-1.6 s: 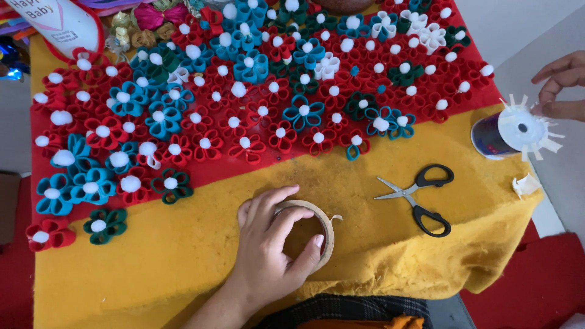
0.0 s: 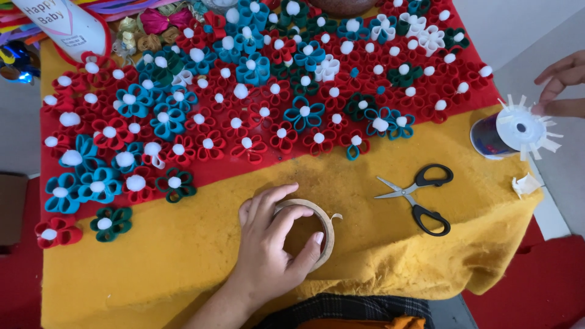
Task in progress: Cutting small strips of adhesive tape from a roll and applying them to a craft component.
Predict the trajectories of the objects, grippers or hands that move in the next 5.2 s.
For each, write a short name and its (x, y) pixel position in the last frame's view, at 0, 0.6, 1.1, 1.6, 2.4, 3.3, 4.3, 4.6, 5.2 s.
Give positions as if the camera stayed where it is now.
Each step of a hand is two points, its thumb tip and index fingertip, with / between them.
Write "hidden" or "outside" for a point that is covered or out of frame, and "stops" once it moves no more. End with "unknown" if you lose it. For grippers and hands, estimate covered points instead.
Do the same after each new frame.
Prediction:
masking tape roll: (300, 236) (300, 236) (300, 236) (297, 234) (282, 234) (297, 264) stops
black-handled scissors: (414, 195) (414, 195) (414, 195) (441, 202) (383, 240) (362, 275) (362, 270) stops
left hand: (318, 236)/(310, 216) (319, 235)/(309, 214) (316, 236)/(306, 215) (319, 271)/(304, 211) (274, 261)/(276, 259) (310, 283)/(270, 289) (310, 283)/(271, 291) (311, 286)/(275, 293) (310, 285)/(269, 293)
right hand: (533, 112)/(540, 109) (532, 110)/(548, 107) (525, 145)/(534, 140) (460, 224)/(458, 194) (376, 267)/(386, 235) (366, 305)/(374, 288) (364, 299)/(386, 282) (362, 299)/(391, 280) (363, 301)/(393, 280)

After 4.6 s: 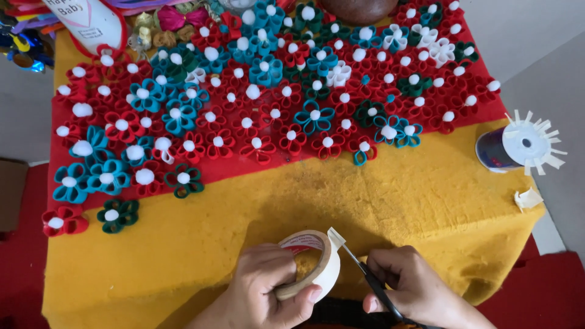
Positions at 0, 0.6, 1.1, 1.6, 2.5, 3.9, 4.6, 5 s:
masking tape roll: (306, 266) (306, 265) (306, 266) (304, 267) (293, 271) (271, 240) stops
black-handled scissors: (367, 272) (368, 270) (368, 268) (370, 269) (380, 247) (361, 247) stops
small strip of tape: hidden hidden hidden hidden (358, 212) hidden outside (539, 170)
left hand: (319, 285)/(282, 290) (318, 284)/(276, 289) (319, 286)/(275, 292) (316, 288)/(274, 294) (317, 300)/(273, 303) (321, 269)/(331, 256) (330, 263)/(328, 244) (326, 260)/(321, 237)
right hand: (365, 301)/(392, 285) (365, 303)/(394, 285) (360, 301)/(395, 285) (365, 301)/(401, 283) (362, 284)/(389, 248) (341, 265)/(340, 250) outside (551, 171)/(557, 179)

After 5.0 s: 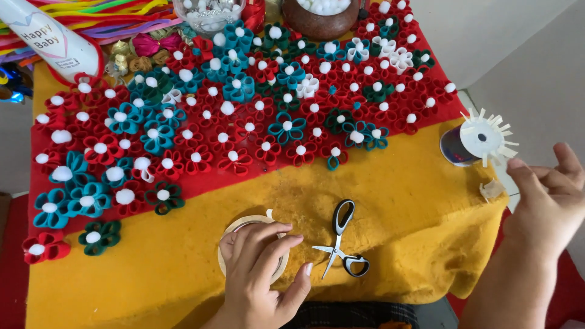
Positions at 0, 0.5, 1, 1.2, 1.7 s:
small strip of tape: (502, 162) (485, 159) stops
right hand: (513, 162)/(518, 169) (494, 151)/(501, 155) (490, 156)/(498, 165) (490, 153)/(499, 169) (505, 153)/(512, 181)

